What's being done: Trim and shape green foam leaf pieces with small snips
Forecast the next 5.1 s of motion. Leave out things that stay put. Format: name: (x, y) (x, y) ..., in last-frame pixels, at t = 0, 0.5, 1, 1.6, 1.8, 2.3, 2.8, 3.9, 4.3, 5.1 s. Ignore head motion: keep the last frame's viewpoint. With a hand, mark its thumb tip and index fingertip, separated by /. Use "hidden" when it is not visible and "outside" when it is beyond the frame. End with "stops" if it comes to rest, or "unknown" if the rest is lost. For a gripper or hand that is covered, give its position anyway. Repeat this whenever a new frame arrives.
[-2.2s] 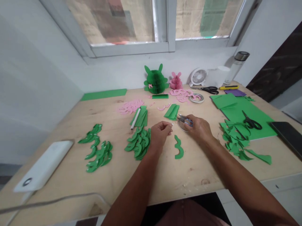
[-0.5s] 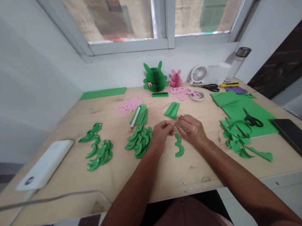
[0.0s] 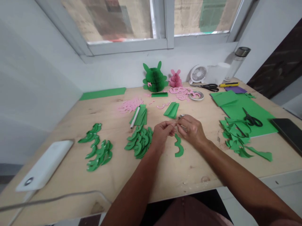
wavy green foam cutout: (178, 145) (180, 147) (176, 142) (175, 127) (176, 130) (175, 133) (173, 126) (174, 127) (174, 128) (174, 130)
left hand: (176, 125)/(175, 127) (181, 136)/(179, 131) (174, 140)/(180, 132) (172, 131)/(174, 122) (174, 130)/(175, 122) (181, 128)/(180, 127) (175, 125)/(175, 123) (176, 126)/(177, 122) (176, 126)/(178, 124) (177, 126)/(177, 127)
right hand: (179, 125)/(177, 128) (184, 120)/(182, 122) (184, 120)/(182, 122) (178, 123)/(178, 125) (178, 124)/(178, 126) (178, 124)/(179, 126) (179, 122)/(180, 124) (178, 123)/(178, 126) stops

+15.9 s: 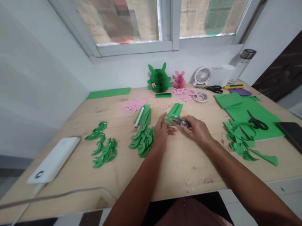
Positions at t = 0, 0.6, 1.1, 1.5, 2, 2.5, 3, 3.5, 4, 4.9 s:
small metal snips: (182, 122) (181, 122) (180, 124) (180, 125) (180, 126) (181, 127) (181, 126) (181, 125) (190, 119) (191, 124)
wavy green foam cutout: (169, 119) (166, 118) (166, 116) (166, 117) (166, 117) (167, 117) (167, 116) (164, 117) (168, 117) (177, 120)
left hand: (169, 120)/(165, 113) (172, 120)/(172, 117) (170, 122)/(172, 118) (172, 123)/(173, 122) (173, 123)/(173, 123) (174, 123)/(173, 123) (174, 122)/(173, 122) (171, 120)/(169, 120) (176, 120)/(174, 121) (177, 122)/(179, 124)
right hand: (183, 127)/(182, 123) (183, 126)/(181, 123) (183, 128)/(181, 124) (182, 129)/(180, 125) (182, 130)/(180, 126) (181, 131)/(182, 129) (181, 131)/(182, 129) (182, 129)/(182, 127) (191, 122)/(192, 120) (185, 123)/(182, 123)

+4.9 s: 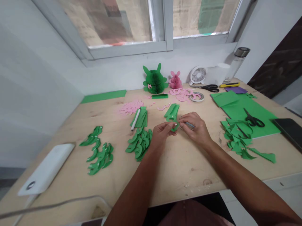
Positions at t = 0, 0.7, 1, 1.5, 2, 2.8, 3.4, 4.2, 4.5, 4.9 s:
left hand: (174, 124)/(176, 126) (177, 127)/(178, 124) (177, 128)/(178, 125) (177, 128)/(178, 125) (176, 128)/(178, 125) (177, 128)/(178, 126) (177, 127)/(176, 122) (179, 129)/(179, 124) (179, 129)/(179, 124) (177, 128)/(175, 119)

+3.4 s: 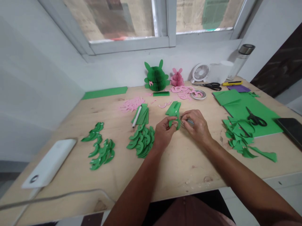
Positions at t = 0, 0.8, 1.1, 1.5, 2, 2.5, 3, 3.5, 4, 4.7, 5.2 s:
left hand: (179, 124)/(177, 119) (180, 126)/(180, 122) (181, 127)/(180, 122) (178, 125)/(177, 116) (173, 124)/(171, 113) (177, 127)/(174, 113) (178, 126)/(174, 114) (180, 127)/(179, 125) (180, 129)/(179, 132) (176, 126)/(176, 127) (177, 125)/(177, 127)

